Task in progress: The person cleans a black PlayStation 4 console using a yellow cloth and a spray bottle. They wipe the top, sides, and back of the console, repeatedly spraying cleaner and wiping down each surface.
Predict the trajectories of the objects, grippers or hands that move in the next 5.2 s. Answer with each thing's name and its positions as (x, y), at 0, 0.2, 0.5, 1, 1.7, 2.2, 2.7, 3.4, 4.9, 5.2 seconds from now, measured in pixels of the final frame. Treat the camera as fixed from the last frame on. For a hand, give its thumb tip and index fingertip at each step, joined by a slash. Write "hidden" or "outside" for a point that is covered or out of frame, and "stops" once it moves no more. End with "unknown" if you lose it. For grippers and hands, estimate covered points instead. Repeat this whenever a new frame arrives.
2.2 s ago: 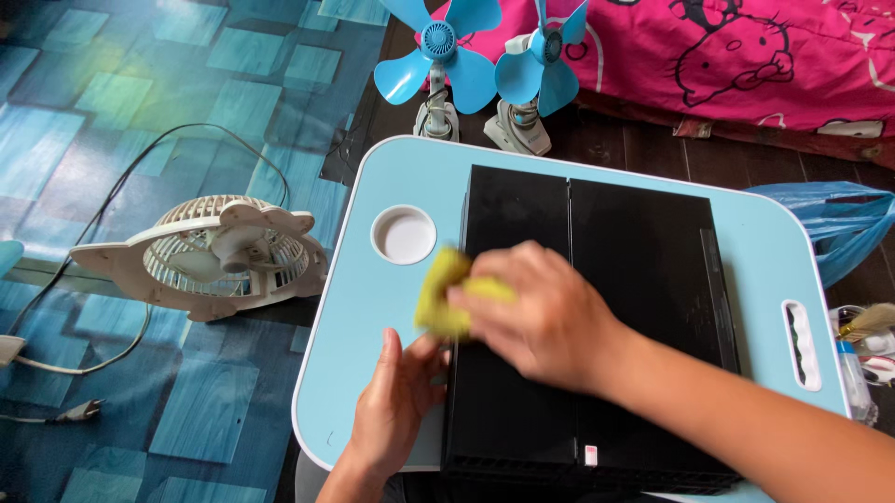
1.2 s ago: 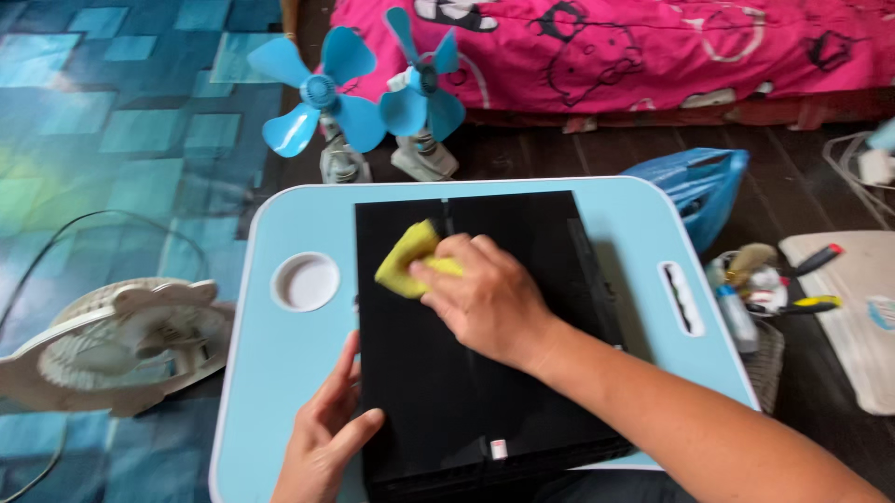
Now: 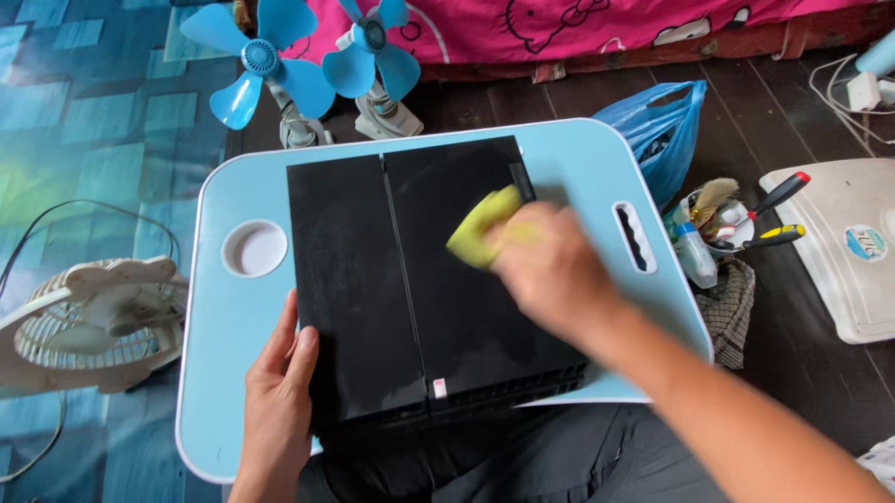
yellow cloth: (485, 228) (453, 261) (470, 336) (522, 301) (511, 205) (467, 162) (494, 126) (520, 228) (382, 201) (484, 227)
right hand: (497, 261)/(488, 248) (469, 298)/(461, 279) (502, 369)/(479, 348) (539, 341)/(519, 314) (526, 229)/(513, 210) (476, 181)/(469, 167) (494, 152)/(490, 131) (539, 251)/(529, 237) (401, 234)/(392, 214) (494, 256)/(483, 237)

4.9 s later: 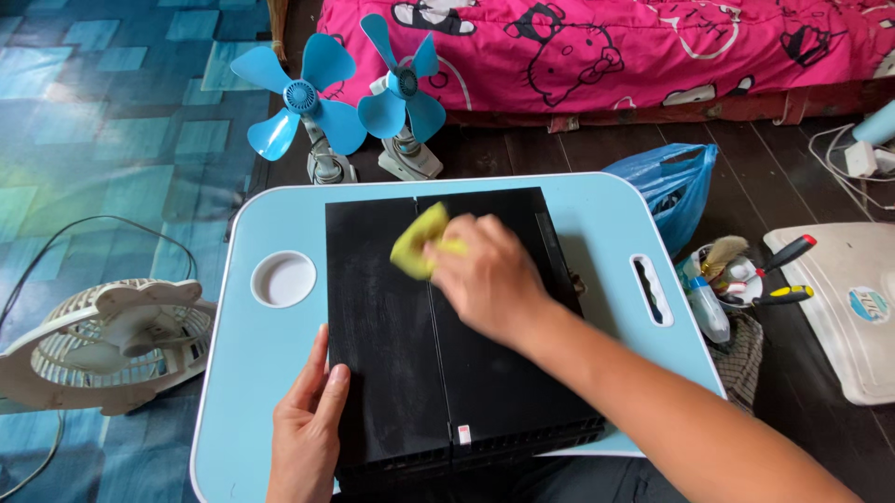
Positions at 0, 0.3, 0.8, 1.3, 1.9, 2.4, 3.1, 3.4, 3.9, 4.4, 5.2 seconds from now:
yellow cloth: (421, 242) (519, 273) (391, 417) (339, 332) (415, 421) (325, 241) (455, 219) (495, 410) (549, 273) (543, 333) (588, 401)
left hand: (345, 371)/(325, 334) (344, 374)/(325, 334) (290, 363)/(344, 326) (274, 368)/(354, 336) (279, 369)/(347, 331) (371, 399)/(348, 335) (362, 395)/(336, 337) (359, 382)/(330, 331) (356, 387)/(326, 339) (355, 388)/(325, 339) (349, 387)/(322, 339)
right hand: (436, 275)/(430, 255) (527, 302)/(518, 283) (431, 440)/(402, 425) (370, 361)/(349, 346) (459, 441)/(428, 429) (345, 278)/(332, 257) (466, 248)/(456, 228) (525, 448)/(507, 421) (555, 303)/(548, 282) (557, 370)/(548, 349) (608, 443)/(594, 408)

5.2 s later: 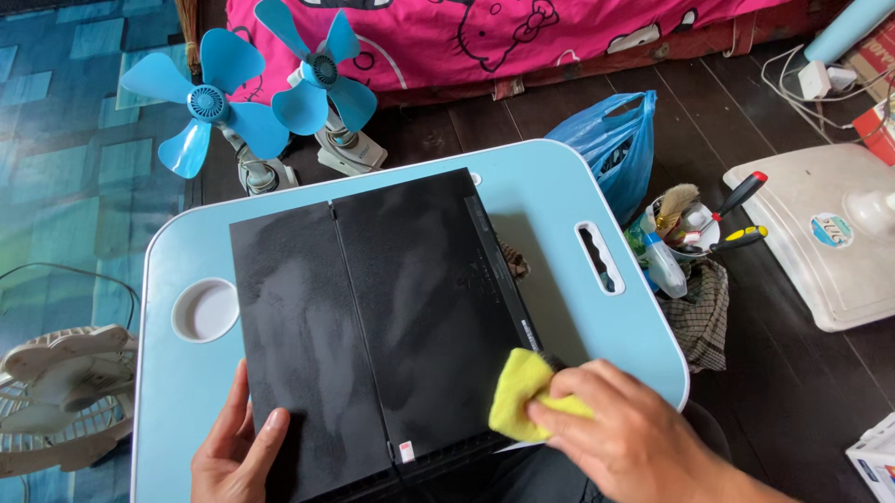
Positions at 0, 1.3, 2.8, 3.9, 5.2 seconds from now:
black PlayStation 4 console: (385, 333) (391, 271) (431, 358) (435, 295) (333, 379)
yellow cloth: (526, 395) (542, 303) (510, 129) (422, 202) (343, 423)
left hand: (282, 413)/(250, 365) (309, 271)/(247, 171) (460, 334)/(393, 142) (449, 396)/(359, 322) (244, 380)/(328, 285)
right hand: (549, 437)/(530, 402) (519, 312)/(526, 296) (569, 198)/(504, 114) (463, 285)/(442, 238) (376, 444)/(333, 479)

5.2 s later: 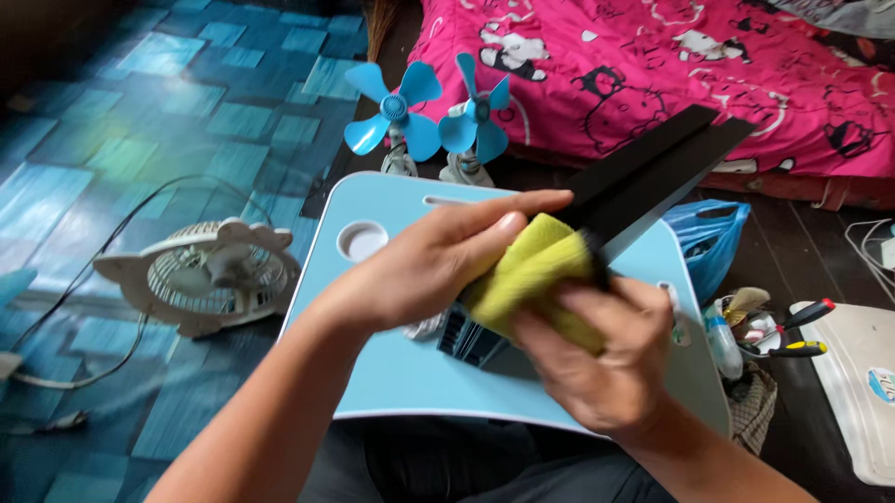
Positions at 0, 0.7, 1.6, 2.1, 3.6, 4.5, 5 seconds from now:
black PlayStation 4 console: (580, 231) (586, 225) (625, 241) (574, 245) (580, 292) (636, 322) (606, 334)
yellow cloth: (538, 279) (577, 351) (747, 153) (670, 257) (698, 212) (488, 352) (467, 360)
left hand: (526, 219)/(567, 196) (569, 283)/(555, 184) (619, 241)/(622, 143) (661, 217)/(615, 151) (470, 338)/(423, 255) (509, 392)/(432, 308) (469, 380)/(417, 322)
right hand: (542, 307)/(534, 300) (566, 375)/(577, 349) (763, 150)/(746, 136) (686, 262)/(674, 254) (705, 298)/(715, 217) (496, 441)/(493, 367) (456, 454)/(458, 377)

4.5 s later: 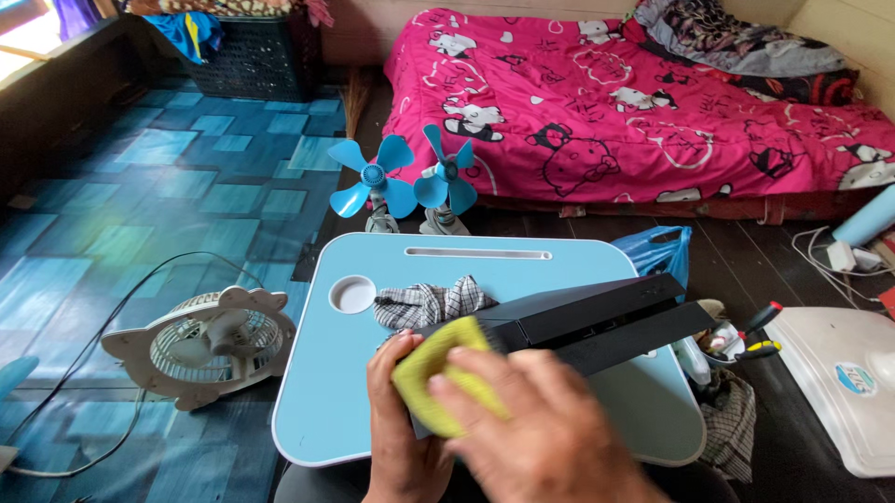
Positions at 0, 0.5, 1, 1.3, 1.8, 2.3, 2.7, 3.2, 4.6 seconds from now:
black PlayStation 4 console: (566, 333) (549, 348) (526, 374) (545, 356) (547, 363) (501, 387) (515, 391) (536, 419) (471, 318)
yellow cloth: (447, 373) (432, 383) (607, 332) (436, 456) (426, 424) (639, 336) (706, 358) hidden (566, 299)
left hand: (478, 411)/(401, 347) (442, 405)/(391, 362) (477, 425)/(404, 375) (459, 415)/(405, 364) (427, 422)/(395, 393) (390, 420)/(369, 390) (377, 430)/(361, 405) outside/(391, 459) (391, 319)/(386, 304)
right hand: (465, 448)/(451, 383) (432, 465)/(425, 397) (612, 388)/(604, 344) outside/(442, 489) (452, 481)/(422, 449) (639, 384)/(633, 345) (734, 337)/(705, 322) (624, 344)/(602, 350) (544, 300)/(557, 297)

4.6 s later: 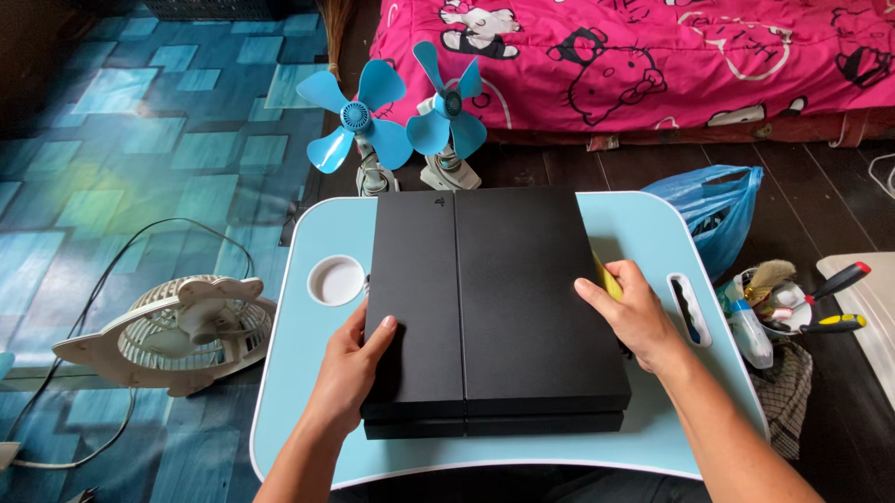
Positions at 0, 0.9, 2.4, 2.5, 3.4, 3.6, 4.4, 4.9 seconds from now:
yellow cloth: (607, 279) (537, 297) (389, 247) (376, 346) (470, 240) (474, 370) (494, 368) (500, 400)
left hand: (392, 319)/(387, 293) (394, 319)/(387, 289) (451, 426)/(354, 355) (451, 426)/(343, 361) (448, 434)/(367, 354) (442, 433)/(362, 352) (440, 398)/(357, 343) (418, 389)/(365, 341)
right hand: (580, 283)/(594, 275) (549, 339)/(528, 297) (404, 280)/(387, 257) (411, 376)/(380, 354) (479, 276)/(472, 260) (498, 411)/(477, 385) (497, 416)/(491, 387) (520, 441)/(507, 424)

